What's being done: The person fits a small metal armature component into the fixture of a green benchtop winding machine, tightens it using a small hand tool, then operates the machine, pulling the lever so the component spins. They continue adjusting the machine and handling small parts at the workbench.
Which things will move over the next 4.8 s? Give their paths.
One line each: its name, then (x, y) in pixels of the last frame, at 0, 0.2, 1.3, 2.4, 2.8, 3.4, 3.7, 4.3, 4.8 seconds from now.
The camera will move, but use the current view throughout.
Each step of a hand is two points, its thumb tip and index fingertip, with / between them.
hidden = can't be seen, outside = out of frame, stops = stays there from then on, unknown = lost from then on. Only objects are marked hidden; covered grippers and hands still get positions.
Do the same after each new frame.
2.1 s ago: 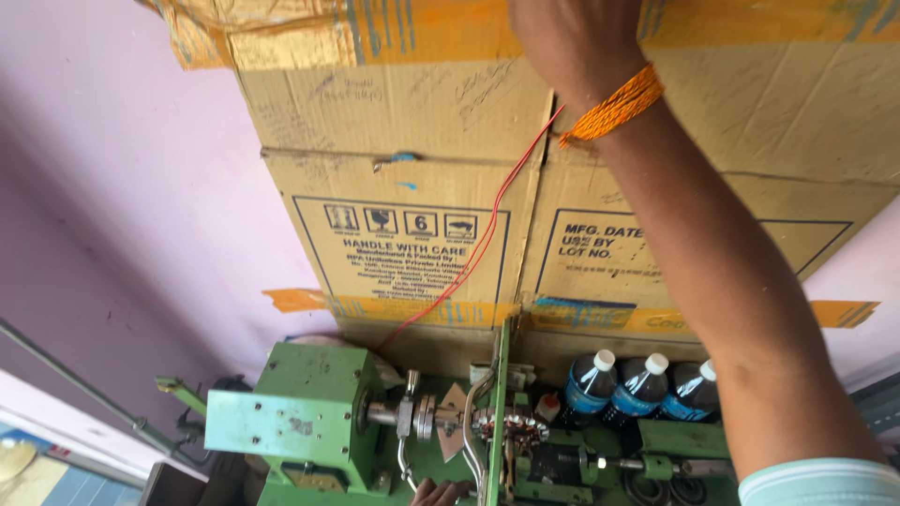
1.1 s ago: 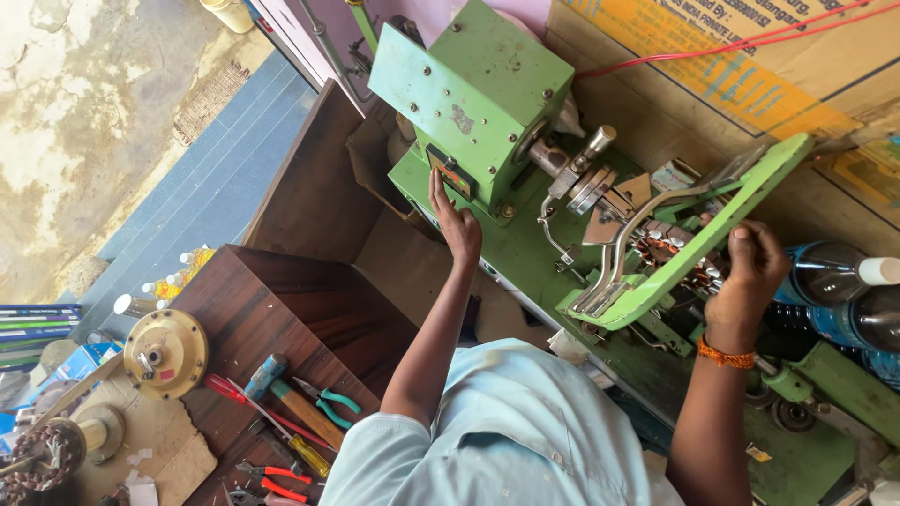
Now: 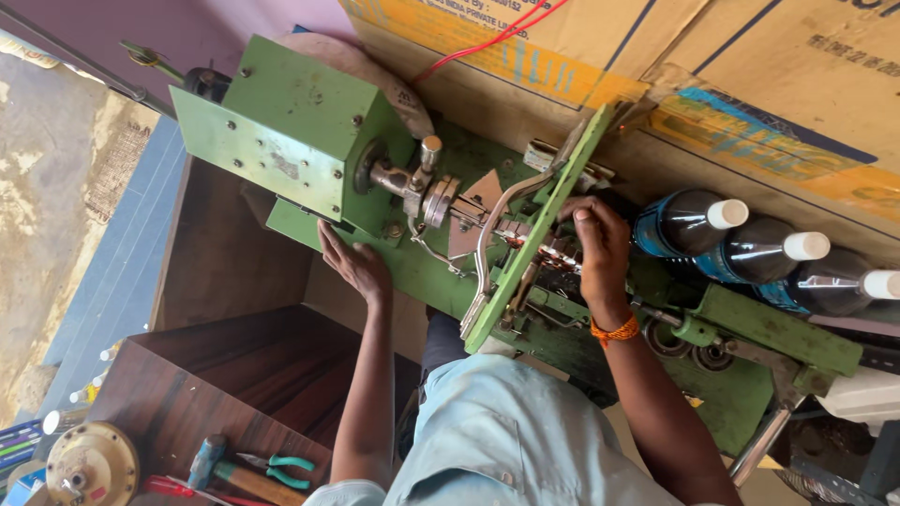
left hand: (357, 245)/(318, 219) (357, 244)/(316, 220) (355, 241)/(317, 213) (356, 239)/(317, 211) (357, 238)/(316, 210) (358, 241)/(314, 209) (359, 240)/(312, 209) stops
right hand: (580, 210)/(567, 219) (581, 211)/(565, 220) (594, 204)/(579, 206) (589, 203)/(577, 217) (553, 224)/(565, 214) stops

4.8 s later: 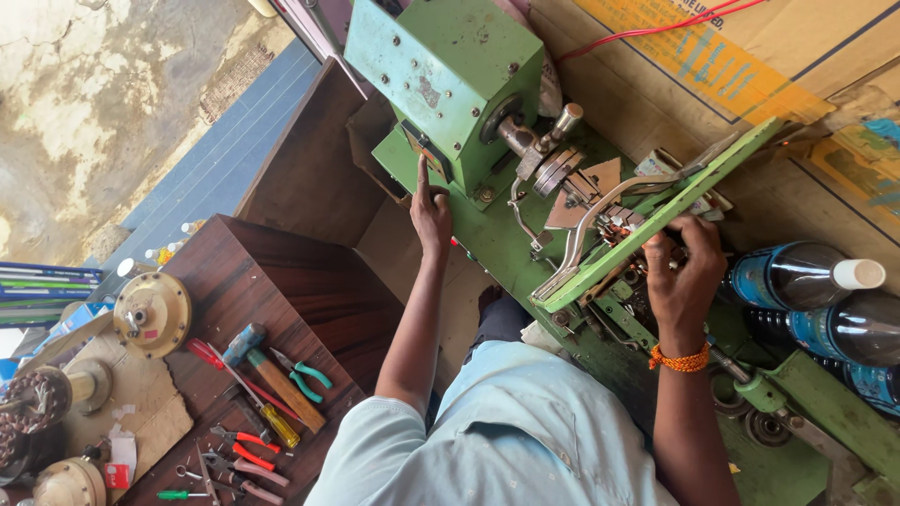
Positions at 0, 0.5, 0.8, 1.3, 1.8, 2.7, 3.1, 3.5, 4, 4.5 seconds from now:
left hand: (437, 196)/(415, 146) (438, 196)/(417, 148) (439, 198)/(419, 148) (439, 197)/(417, 150) (426, 195)/(407, 140) (412, 233)/(413, 231) (427, 266)/(419, 260) (407, 305)/(395, 300) (468, 312)/(447, 279) (482, 327)/(479, 313)
right hand: (651, 231)/(665, 225) (656, 229)/(668, 228) (660, 231)/(670, 228) (657, 234)/(667, 232) (650, 234)/(662, 229) (680, 253)/(660, 213) (683, 248)/(661, 224) (679, 237)/(669, 234) (670, 233)/(656, 235) (672, 231)/(656, 235)

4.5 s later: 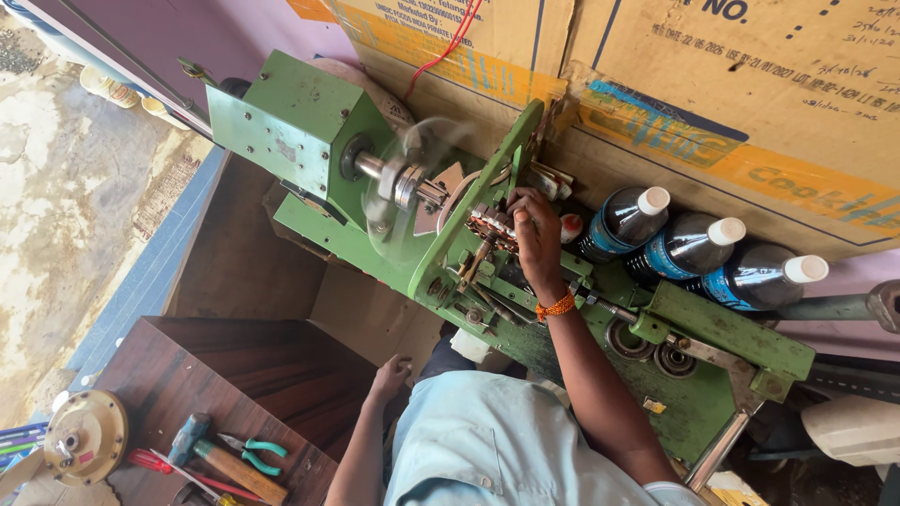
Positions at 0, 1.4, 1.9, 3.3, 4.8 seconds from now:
left hand: (422, 352)/(419, 340) (417, 361)/(415, 353) (418, 360)/(417, 352) (419, 365)/(416, 356) (394, 338)/(400, 337)
right hand: (518, 209)/(514, 218) (520, 207)/(514, 216) (522, 205)/(515, 215) (556, 131)/(556, 128) (548, 127)/(551, 134)

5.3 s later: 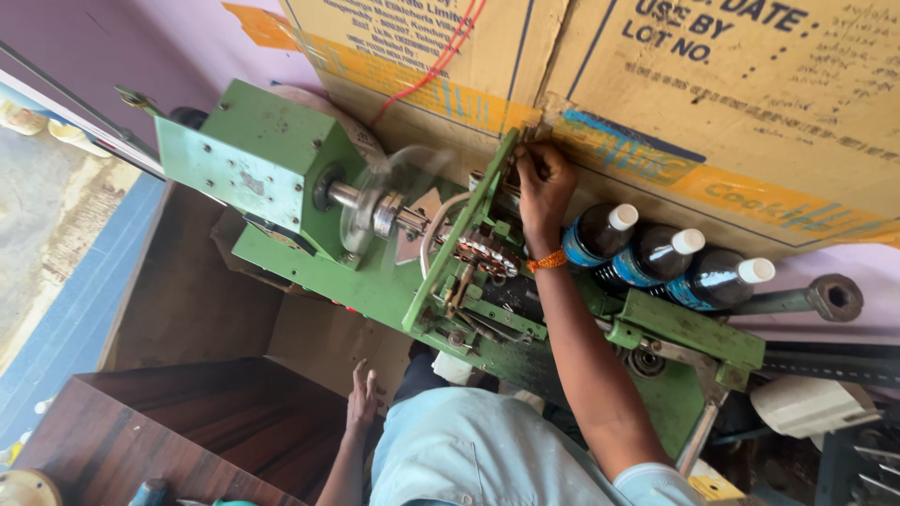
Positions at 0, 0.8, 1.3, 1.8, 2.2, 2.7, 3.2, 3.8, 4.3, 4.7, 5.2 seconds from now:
chrome lever handle: (696, 439) (696, 439) (696, 439) (696, 439) (696, 439) (696, 439) (696, 439) (696, 439) (701, 442) (704, 446) (777, 455)
left hand: (377, 361)/(364, 348) (364, 372)/(344, 358) (362, 377)/(339, 363) (358, 393)/(332, 378) (344, 401)/(318, 387) (324, 376)/(301, 362) (306, 380)/(285, 368) (209, 321)/(221, 297) (370, 206)/(374, 189) (411, 319)/(406, 296) (402, 357)/(418, 307)
right hand: (521, 149)/(520, 152) (524, 148)/(523, 149) (546, 203)/(537, 205) (534, 223)/(528, 221) (521, 212)/(516, 210) (520, 217)/(513, 213) (585, 239)/(578, 236) (769, 430)/(782, 432) (685, 428)/(708, 448) (695, 439)/(708, 474) outside

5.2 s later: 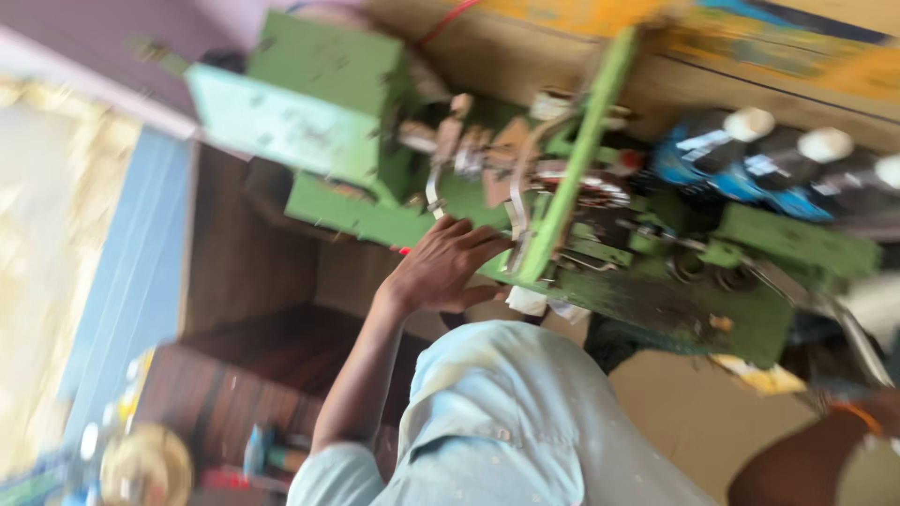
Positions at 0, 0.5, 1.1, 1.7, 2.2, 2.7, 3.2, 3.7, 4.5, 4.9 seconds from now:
copper-wound armature: (584, 186) (584, 186) (603, 184) (626, 182) (630, 189) (632, 180) (618, 175) stops
chrome lever handle: (863, 349) (886, 331) (866, 337) stops
left hand: (501, 297)/(510, 245) (494, 283)/(515, 239) (469, 253)/(465, 228) (586, 192)/(584, 164) (591, 200)/(592, 184) (589, 189)/(575, 164) (579, 168)/(580, 155) (598, 174)/(578, 146) (603, 175)/(582, 135) (593, 180)/(567, 141)
right hand: outside/(888, 398) outside (611, 184)/(618, 160) (619, 185)/(637, 159) (612, 190)/(630, 162) (645, 172)/(647, 148) (637, 178)/(644, 156) (641, 166)/(648, 137) (635, 169)/(639, 141) (630, 169)/(629, 140)

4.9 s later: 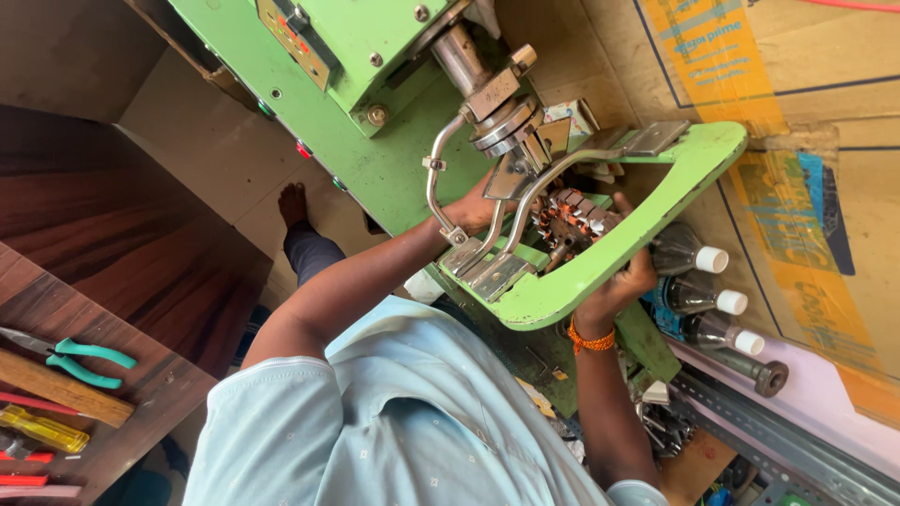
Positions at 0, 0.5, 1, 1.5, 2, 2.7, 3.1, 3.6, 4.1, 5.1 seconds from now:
left hand: (534, 206)/(529, 150) (537, 209)/(532, 153) (539, 223)/(541, 171) (540, 212)/(535, 174) (543, 211)/(536, 154) (540, 209)/(551, 182) (538, 206)/(551, 178) (536, 199)/(546, 166) (525, 213)/(538, 188) (547, 203)/(554, 167)
right hand: (601, 237)/(613, 209) (602, 242)/(615, 221) (605, 247)/(603, 244) (606, 254)/(619, 227) (608, 249)/(622, 225) (587, 240)/(616, 218) (590, 241)/(610, 226) (575, 235)/(595, 217) (569, 237)/(596, 219) (559, 248)/(579, 226)

